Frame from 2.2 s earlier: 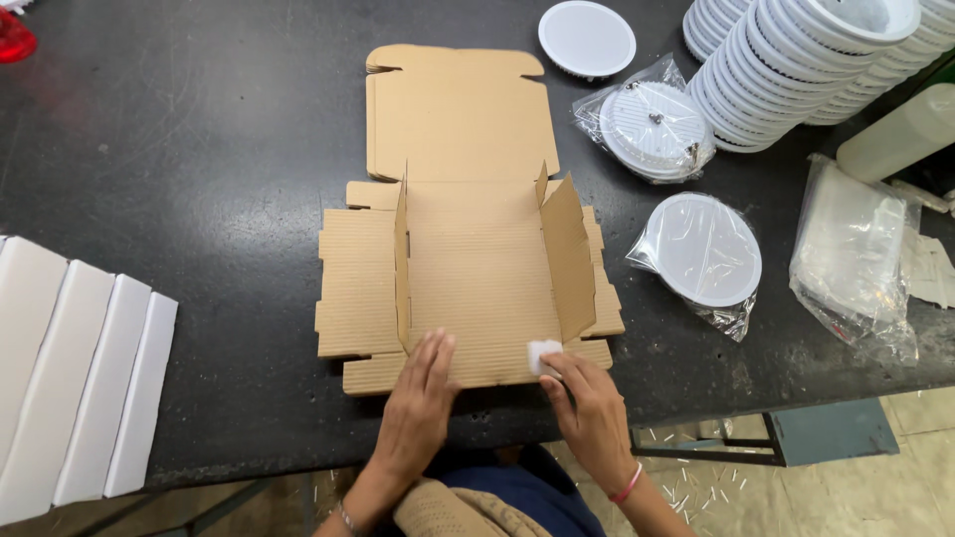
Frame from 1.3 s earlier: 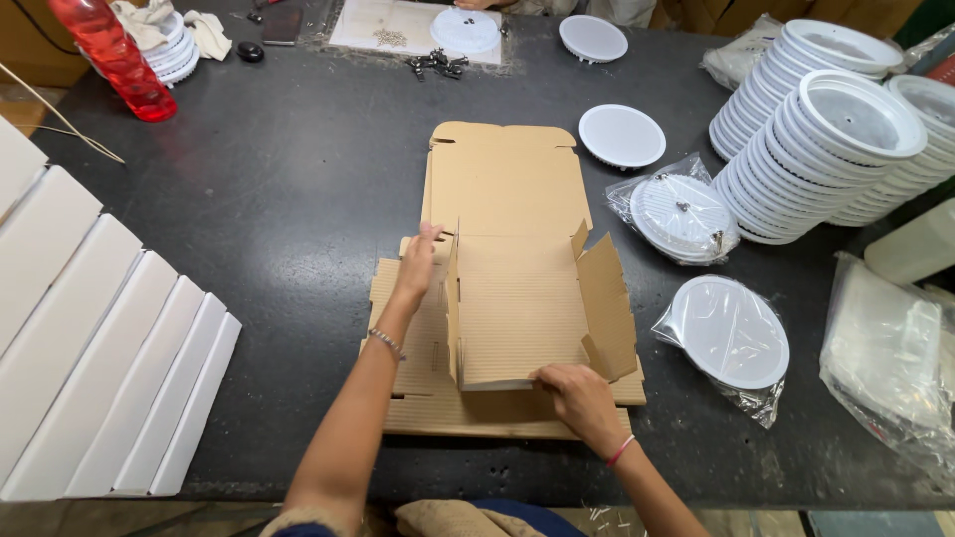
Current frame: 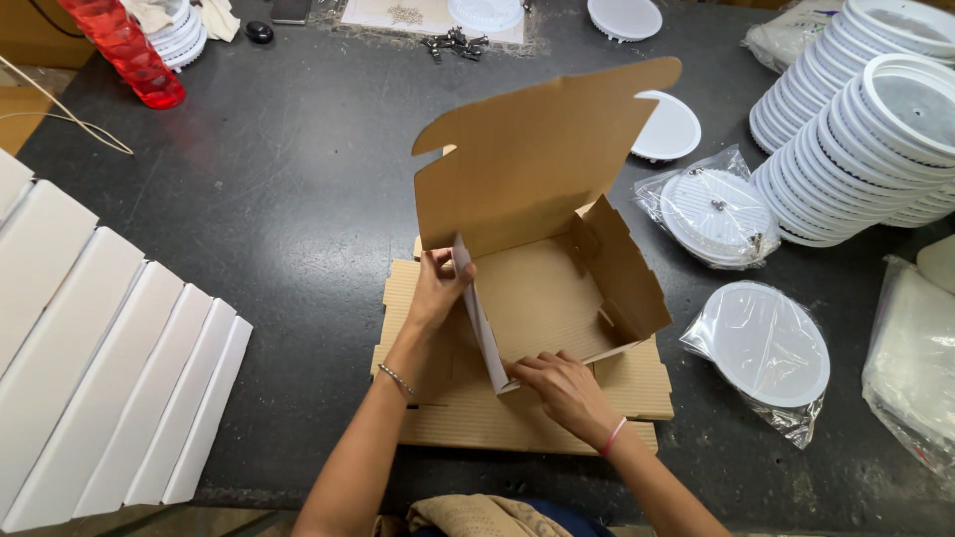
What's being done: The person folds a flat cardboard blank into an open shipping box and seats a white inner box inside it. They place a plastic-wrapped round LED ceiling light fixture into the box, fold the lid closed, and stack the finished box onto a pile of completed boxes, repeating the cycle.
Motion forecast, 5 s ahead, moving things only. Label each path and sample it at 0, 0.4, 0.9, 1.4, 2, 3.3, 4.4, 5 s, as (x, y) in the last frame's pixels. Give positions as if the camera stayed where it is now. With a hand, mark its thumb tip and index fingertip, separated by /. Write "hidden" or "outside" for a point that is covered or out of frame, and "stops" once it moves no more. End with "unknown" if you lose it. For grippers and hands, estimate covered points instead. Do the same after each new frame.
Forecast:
left hand: (475, 265)/(453, 245) (476, 264)/(459, 250) (476, 262)/(454, 249) (488, 262)/(457, 247) (500, 270)/(459, 242) (475, 268)/(436, 238) (543, 366)/(522, 356) (517, 368)/(524, 366)
right hand: (547, 388)/(507, 366) (544, 387)/(509, 364) (532, 387)/(503, 356) (523, 390)/(509, 361) (511, 396)/(506, 360) (499, 355)/(501, 336) (546, 371)/(565, 366) (546, 382)/(558, 371)

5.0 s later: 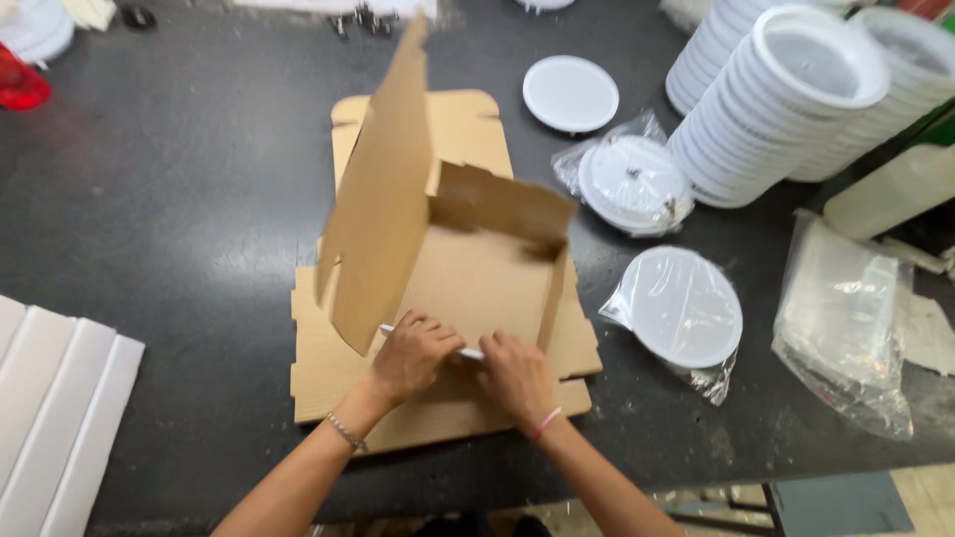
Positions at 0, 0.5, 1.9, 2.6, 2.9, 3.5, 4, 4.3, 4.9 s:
white and brown folding cardboard box: (466, 268) (434, 265) (416, 261) (384, 255) (382, 253) (392, 270) (405, 258) (420, 256) (456, 284)
plastic-wrapped round LED light: (680, 307) (680, 307) (680, 307) (680, 307) (680, 307) (680, 307) (683, 308) (684, 301) (708, 264)
left hand: (445, 354)/(452, 351) (432, 342)/(417, 317) (416, 335)/(407, 319) (425, 337)/(405, 341) (418, 327)/(387, 341) (418, 352)/(394, 362) (460, 321)/(456, 322) (490, 301)/(478, 288) (451, 376)/(461, 374)
right hand: (476, 365)/(486, 352) (538, 340)/(506, 306) (476, 295)/(450, 279) (431, 340)/(440, 306) (428, 330)/(433, 316) (431, 339)/(438, 306) (592, 305)/(611, 274) (624, 310)/(649, 280) (791, 268)/(782, 278)

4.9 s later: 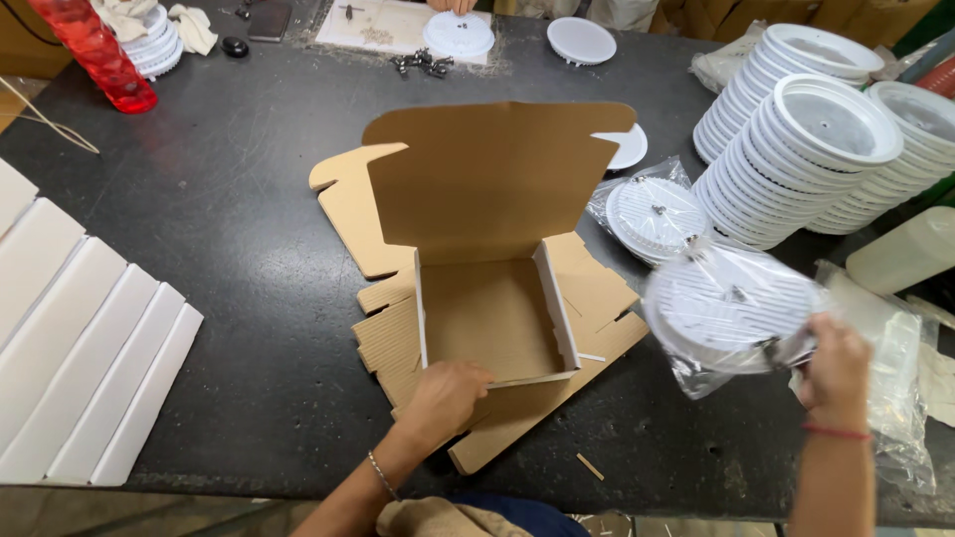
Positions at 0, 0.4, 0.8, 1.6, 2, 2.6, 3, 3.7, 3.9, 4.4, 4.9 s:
white and brown folding cardboard box: (485, 298) (481, 295) (481, 295) (478, 299) (478, 331) (478, 324) (492, 265) (496, 204) stops
plastic-wrapped round LED light: (728, 306) (491, 315) (474, 327) (474, 327) hidden hidden hidden hidden hidden hidden hidden
left hand: (473, 385)/(482, 385) (433, 371)/(427, 360) (384, 305)/(370, 282) (428, 240)/(412, 186) (389, 326)/(411, 318) (410, 399)/(416, 332) (416, 274)/(379, 204) (420, 131)/(418, 130) (426, 124)/(424, 121) (429, 126)/(428, 123) (427, 152)/(426, 140)
right hand: (811, 315)/(802, 324) (551, 327)/(558, 298) (542, 329)/(545, 319) (563, 251)/(574, 217) (571, 339)/(556, 320) (544, 419)/(541, 344) (582, 283)/(592, 239) (608, 162)/(604, 154) (594, 158)/(594, 155) (595, 166)/(599, 150) (592, 179)/(596, 156)

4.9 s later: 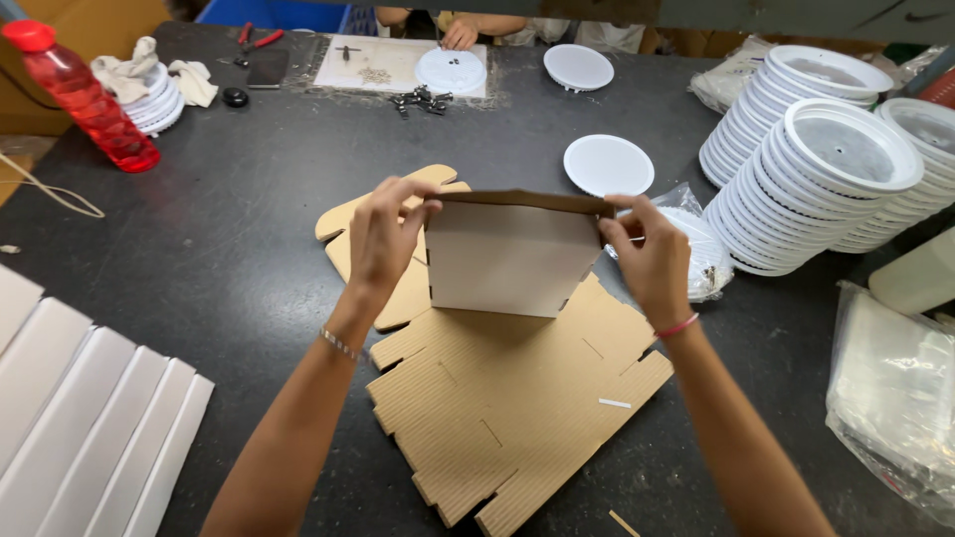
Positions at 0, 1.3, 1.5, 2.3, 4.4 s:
white and brown folding cardboard box: (510, 254) (504, 253) (500, 253) (483, 338) hidden
left hand: (434, 206)/(432, 193) (404, 279)/(430, 217) (404, 283)/(428, 215) (367, 485)/(387, 426) outside
right hand: (606, 224)/(609, 201) (601, 407)/(593, 405) (632, 375)/(615, 363) (564, 329)/(537, 327) (625, 312)/(638, 307)

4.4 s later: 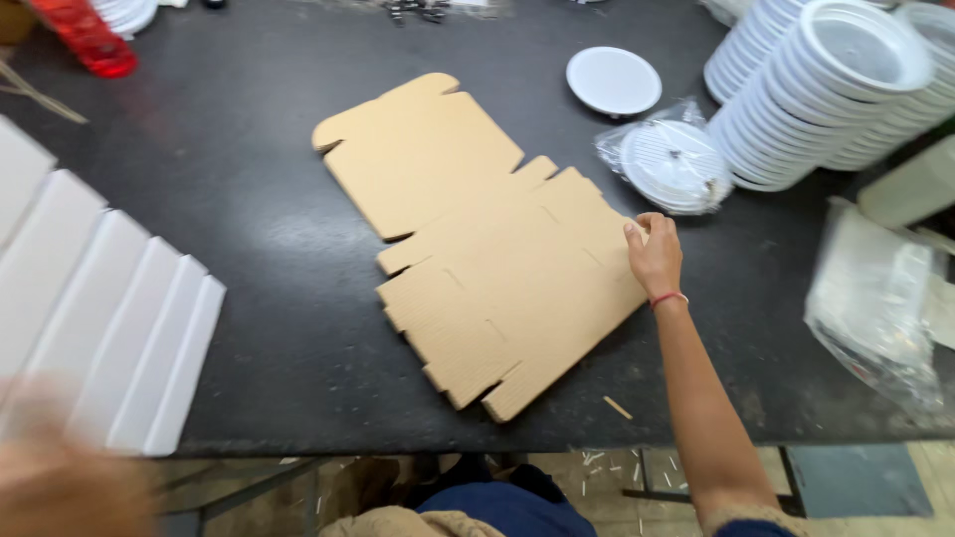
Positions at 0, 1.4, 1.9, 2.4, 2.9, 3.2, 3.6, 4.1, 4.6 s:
stack of flat cardboard blanks: (485, 261) (488, 259) (492, 262) (395, 279) stops
left hand: (137, 383)/outside (364, 352)/(343, 341) (354, 321)/(336, 310) (385, 320)/(384, 310) (515, 334)/(488, 296) (503, 318)/(476, 294) (419, 215)/(420, 228) (454, 249)/(445, 227) (409, 205)/(429, 225)
right hand: (626, 225)/(639, 221) (618, 297)/(623, 287) (635, 288)/(627, 284) (604, 294)/(594, 289) (497, 330)/(524, 281) (531, 290)/(521, 278) (553, 212)/(546, 219) (522, 244)/(535, 221) (561, 192)/(548, 223)

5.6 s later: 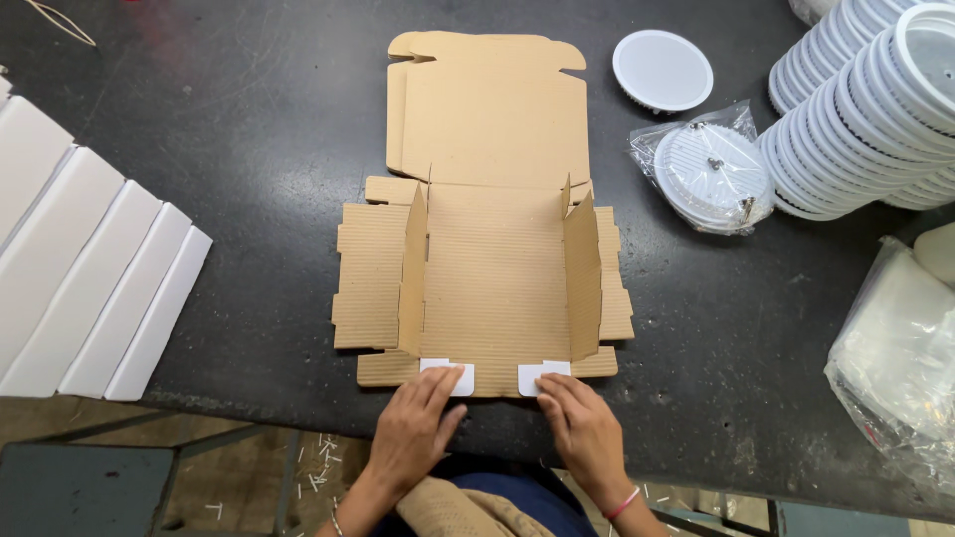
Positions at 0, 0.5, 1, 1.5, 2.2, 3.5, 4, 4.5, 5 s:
white and brown folding cardboard box: (492, 254) (495, 250) (495, 239) (493, 242) (503, 248) stops
left hand: (462, 409)/(457, 365) (446, 344)/(442, 316) (383, 160)/(406, 162) (396, 176)/(436, 192) (430, 217)/(412, 197) (438, 230)/(426, 209) (471, 242)/(422, 205) (466, 240)/(416, 202) (449, 239)/(414, 200)
right hand: (543, 397)/(542, 384) (522, 383)/(505, 354) (524, 342)/(514, 337) (524, 349)/(512, 344) (499, 354)/(444, 325) (469, 365)/(442, 291) (478, 363)/(482, 348) (513, 231)/(493, 239) (466, 308)/(477, 277)

